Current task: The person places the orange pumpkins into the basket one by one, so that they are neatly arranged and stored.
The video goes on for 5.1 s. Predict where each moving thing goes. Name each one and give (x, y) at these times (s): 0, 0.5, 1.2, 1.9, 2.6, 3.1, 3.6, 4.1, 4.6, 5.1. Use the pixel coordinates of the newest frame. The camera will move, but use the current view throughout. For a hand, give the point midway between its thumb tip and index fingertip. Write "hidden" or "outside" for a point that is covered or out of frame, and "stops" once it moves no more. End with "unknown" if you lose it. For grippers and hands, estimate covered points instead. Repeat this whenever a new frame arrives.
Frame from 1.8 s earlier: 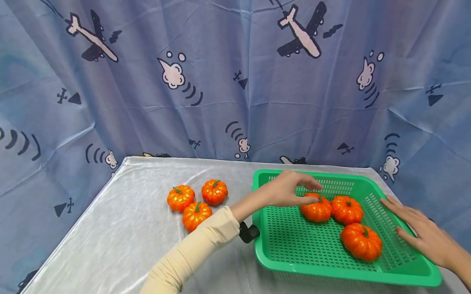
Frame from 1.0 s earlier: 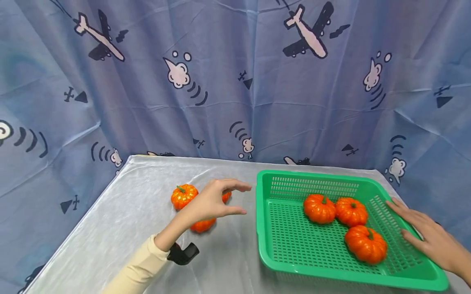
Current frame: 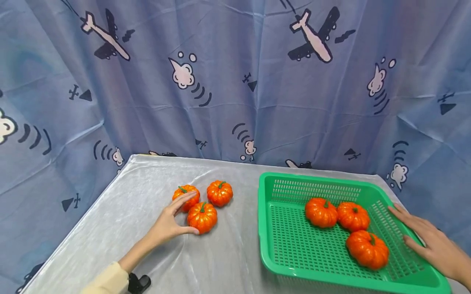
small orange pumpkin: (202, 218) (202, 217) (197, 213) (180, 226) (191, 229) (197, 224) (243, 202) (273, 200) (296, 209) (307, 217)
left hand: (205, 212) (210, 215) (211, 213) (193, 223) (204, 224) (211, 221) (257, 203) (287, 199) (310, 208) (319, 216)

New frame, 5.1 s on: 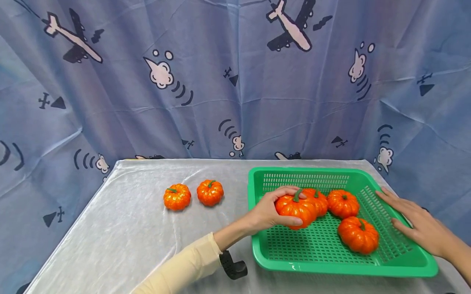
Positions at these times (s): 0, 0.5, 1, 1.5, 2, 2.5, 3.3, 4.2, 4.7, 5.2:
small orange pumpkin: (296, 210) (304, 212) (296, 225) (294, 231) (308, 236) (315, 241) stops
left hand: (308, 207) (315, 214) (310, 226) (305, 233) (318, 240) (321, 239) (328, 223) (281, 214) (227, 201) (188, 202)

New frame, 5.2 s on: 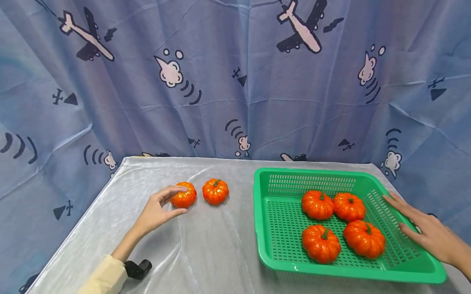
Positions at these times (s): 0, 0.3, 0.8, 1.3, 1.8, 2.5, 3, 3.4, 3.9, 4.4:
small orange pumpkin: (183, 195) (183, 195) (183, 195) (185, 190) (189, 190) (183, 178) (188, 173) (202, 168) (237, 166) (264, 167)
left hand: (195, 200) (187, 197) (191, 198) (199, 190) (205, 187) (200, 172) (207, 166) (219, 161) (254, 161) (282, 162)

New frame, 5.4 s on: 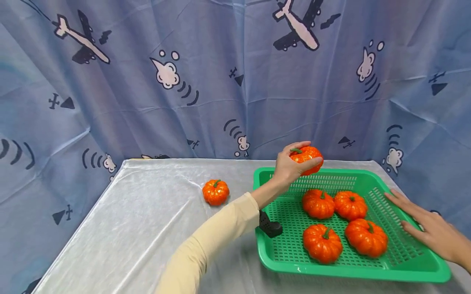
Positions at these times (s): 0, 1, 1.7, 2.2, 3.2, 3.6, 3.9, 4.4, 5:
small orange pumpkin: (306, 160) (313, 182) (287, 205) (283, 205) stops
left hand: (323, 152) (332, 183) (306, 208) (299, 209) (282, 174) (245, 180) (227, 178) (209, 185) (230, 191)

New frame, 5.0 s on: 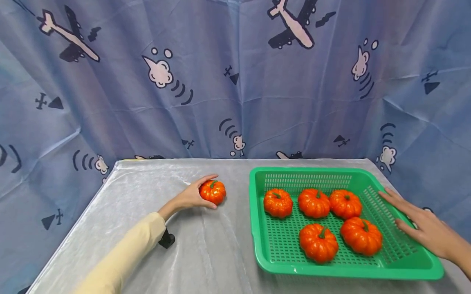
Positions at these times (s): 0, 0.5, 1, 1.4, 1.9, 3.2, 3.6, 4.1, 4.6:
small orange pumpkin: (213, 193) (217, 192) (212, 181) (205, 182) (212, 187) (290, 214) (292, 221) (290, 230) (286, 237)
left hand: (225, 190) (232, 191) (228, 179) (223, 177) (230, 180) (305, 209) (306, 217) (309, 229) (302, 239)

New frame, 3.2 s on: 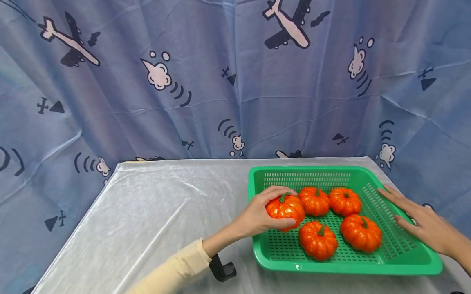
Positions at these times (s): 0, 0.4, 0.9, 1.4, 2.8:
small orange pumpkin: (286, 212) (288, 220) (288, 229) (284, 236) (281, 246)
left hand: (303, 207) (304, 215) (307, 228) (301, 237) (298, 248)

